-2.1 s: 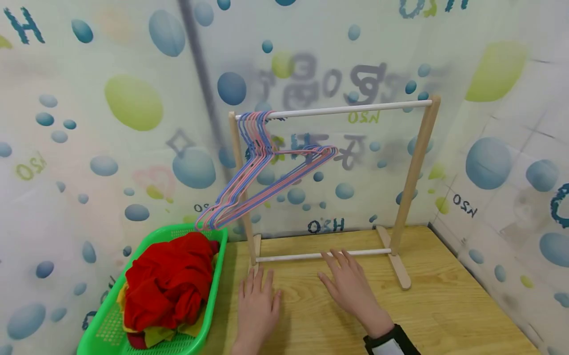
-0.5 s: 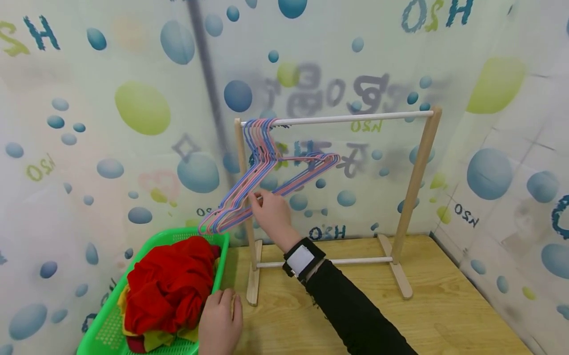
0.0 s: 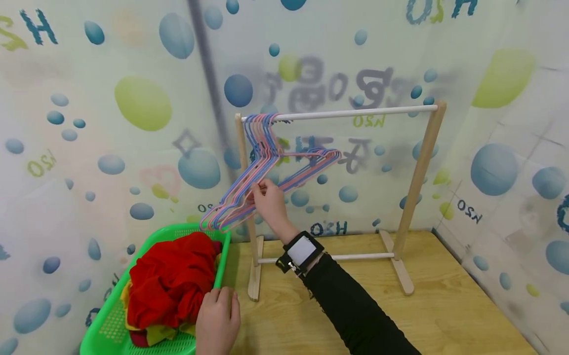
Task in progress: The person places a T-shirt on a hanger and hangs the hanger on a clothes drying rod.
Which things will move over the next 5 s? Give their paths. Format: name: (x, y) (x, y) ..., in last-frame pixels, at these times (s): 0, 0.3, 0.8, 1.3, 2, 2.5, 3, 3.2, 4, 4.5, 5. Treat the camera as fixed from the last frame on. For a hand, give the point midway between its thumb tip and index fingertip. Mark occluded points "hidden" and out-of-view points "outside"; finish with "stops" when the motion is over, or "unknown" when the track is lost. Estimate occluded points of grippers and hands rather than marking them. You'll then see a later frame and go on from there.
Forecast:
pink plastic hanger: (278, 163) (284, 163) (293, 163) (314, 155) (338, 179) (336, 220) (344, 245) (347, 248) (340, 261) (340, 267) (341, 269)
left hand: (241, 295) (242, 294) (243, 294) (242, 294) (233, 290) (225, 289) (228, 291) (228, 293) (213, 294) (170, 271) (157, 258)
right hand: (259, 187) (265, 183) (280, 179) (300, 165) (328, 203) (334, 241) (350, 269) (357, 273) (369, 277) (373, 283) (374, 285)

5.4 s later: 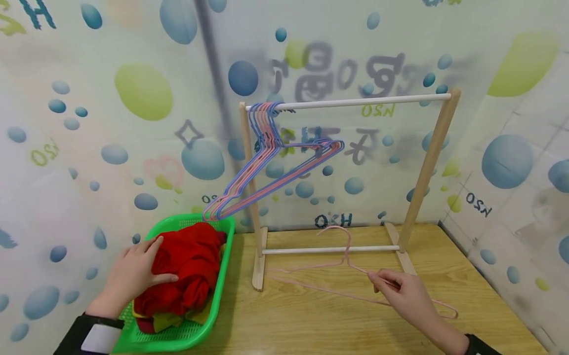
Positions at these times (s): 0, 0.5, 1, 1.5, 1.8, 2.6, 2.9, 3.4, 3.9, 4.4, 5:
pink plastic hanger: (347, 265) (348, 268) (349, 270) (354, 267) (360, 263) (385, 255) (386, 256) (383, 257) (383, 257) (394, 255) (401, 255)
red T-shirt: (181, 268) (185, 267) (186, 269) (179, 282) (210, 281) (304, 299) (309, 301) (312, 296) (313, 298) (309, 294) (303, 293)
left hand: (177, 258) (177, 275) (179, 269) (169, 270) (197, 265) (294, 281) (296, 292) (297, 297) (292, 299) (288, 282) (279, 254)
right hand: (380, 282) (381, 283) (383, 285) (386, 283) (391, 279) (416, 276) (416, 276) (414, 278) (413, 280) (424, 282) (436, 283)

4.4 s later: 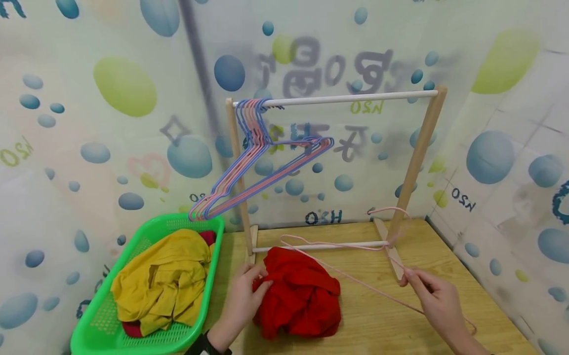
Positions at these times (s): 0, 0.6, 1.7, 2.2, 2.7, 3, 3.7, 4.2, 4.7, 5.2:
pink plastic hanger: (382, 251) (389, 251) (403, 257) (396, 261) (389, 264) (385, 265) (375, 267) (367, 265) (365, 266) (359, 263)
red T-shirt: (299, 293) (292, 292) (277, 298) (276, 300) (277, 302) (278, 303) (279, 307) stops
left hand: (278, 280) (268, 254) (256, 239) (261, 239) (270, 244) (272, 247) (278, 253) (285, 259) (292, 273) (294, 271)
right hand: (411, 277) (422, 277) (429, 283) (424, 287) (415, 289) (409, 290) (400, 289) (393, 284) (393, 284) (387, 280)

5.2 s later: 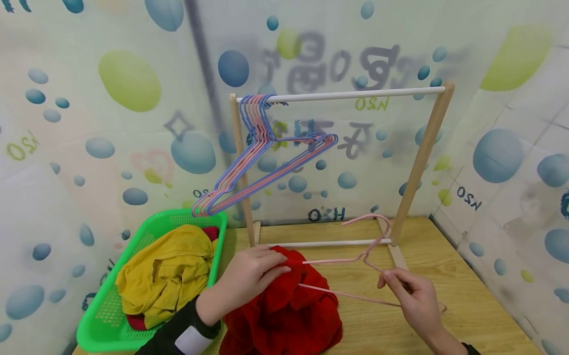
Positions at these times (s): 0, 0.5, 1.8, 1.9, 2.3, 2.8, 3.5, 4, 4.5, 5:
pink plastic hanger: (362, 261) (350, 259) (334, 259) (333, 258) (325, 257) (319, 258) (290, 227) (278, 220) (254, 213) (249, 211)
red T-shirt: (284, 305) (284, 306) (287, 307) (287, 306) (286, 306) (285, 308) (280, 295) (276, 291) (278, 285) (289, 283)
left hand: (297, 269) (298, 267) (308, 268) (308, 267) (309, 266) (308, 266) (281, 238) (272, 233) (253, 231) (248, 230)
right hand: (390, 278) (380, 276) (365, 275) (364, 274) (357, 272) (349, 273) (337, 285) (317, 269) (338, 254) (364, 239)

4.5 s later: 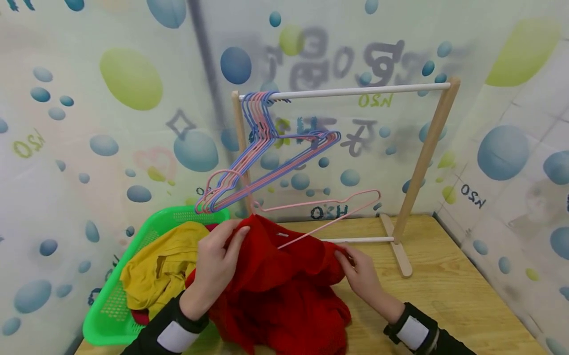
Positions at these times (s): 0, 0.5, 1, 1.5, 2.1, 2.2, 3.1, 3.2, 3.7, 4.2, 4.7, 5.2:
pink plastic hanger: (256, 210) (252, 209) (251, 217) (254, 228) (267, 234) (273, 235) (285, 237) (285, 237) (286, 237) (292, 237) (302, 242) (306, 243)
red T-shirt: (280, 282) (291, 280) (309, 280) (316, 282) (316, 285) (316, 286) (313, 294) (313, 294) (314, 295) stops
left hand: (255, 228) (250, 228) (247, 235) (247, 243) (263, 250) (267, 250) (278, 251) (278, 251) (280, 251) (285, 252) (294, 254) (297, 255)
right hand: (340, 252) (366, 237) (395, 234) (406, 230) (408, 235) (407, 235) (382, 243) (380, 248) (382, 250) (374, 254) (362, 255) (352, 254)

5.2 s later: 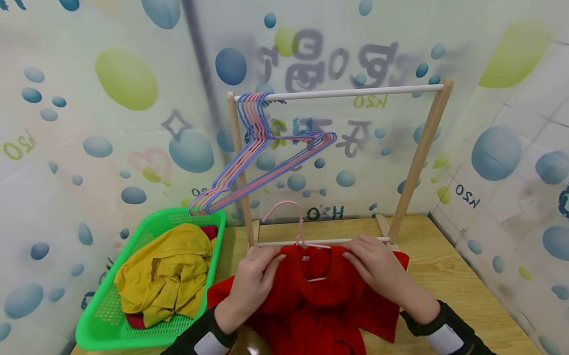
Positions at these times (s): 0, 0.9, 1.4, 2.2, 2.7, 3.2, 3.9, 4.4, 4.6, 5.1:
pink plastic hanger: (301, 244) (306, 246) (311, 248) (328, 243) (334, 240) (343, 238) (346, 237) (330, 244) (328, 245) (317, 242)
left hand: (292, 256) (298, 258) (301, 259) (305, 254) (258, 261) unknown
right hand: (348, 254) (338, 255) (333, 256) (348, 250) (354, 247) (362, 246) (364, 246) (349, 251) (347, 252) (357, 252)

